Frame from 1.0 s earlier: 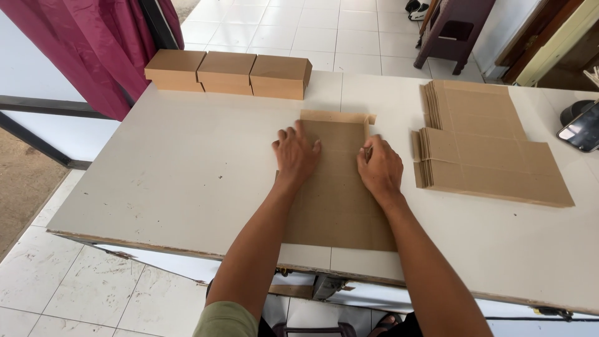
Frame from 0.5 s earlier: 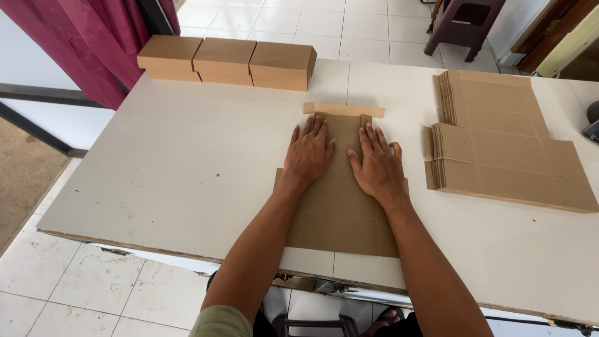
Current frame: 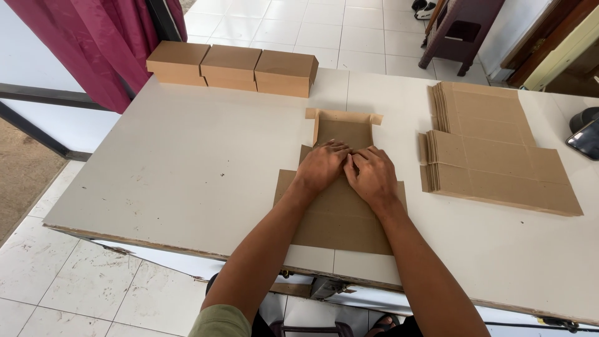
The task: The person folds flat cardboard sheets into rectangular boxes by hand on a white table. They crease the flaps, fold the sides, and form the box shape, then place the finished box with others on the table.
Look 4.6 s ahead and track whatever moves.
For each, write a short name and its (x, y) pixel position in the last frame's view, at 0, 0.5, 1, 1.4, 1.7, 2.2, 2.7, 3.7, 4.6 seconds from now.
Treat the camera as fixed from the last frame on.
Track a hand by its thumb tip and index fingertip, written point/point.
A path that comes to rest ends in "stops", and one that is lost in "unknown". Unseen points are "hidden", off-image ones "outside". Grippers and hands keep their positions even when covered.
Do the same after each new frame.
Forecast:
left hand: (348, 156)/(354, 153) (343, 152)/(343, 137) (339, 145)/(333, 129) (337, 141)/(338, 120) (344, 142)/(346, 136) (314, 142)/(300, 123) (320, 142)/(316, 122) (341, 151)/(330, 132) (335, 202)/(328, 168)
right hand: (348, 157)/(350, 164) (350, 154)/(352, 141) (357, 146)/(359, 136) (359, 139)/(365, 126) (347, 142)/(348, 136) (373, 148)/(385, 141) (366, 146)/(372, 130) (341, 191)/(352, 171) (358, 198)/(372, 172)

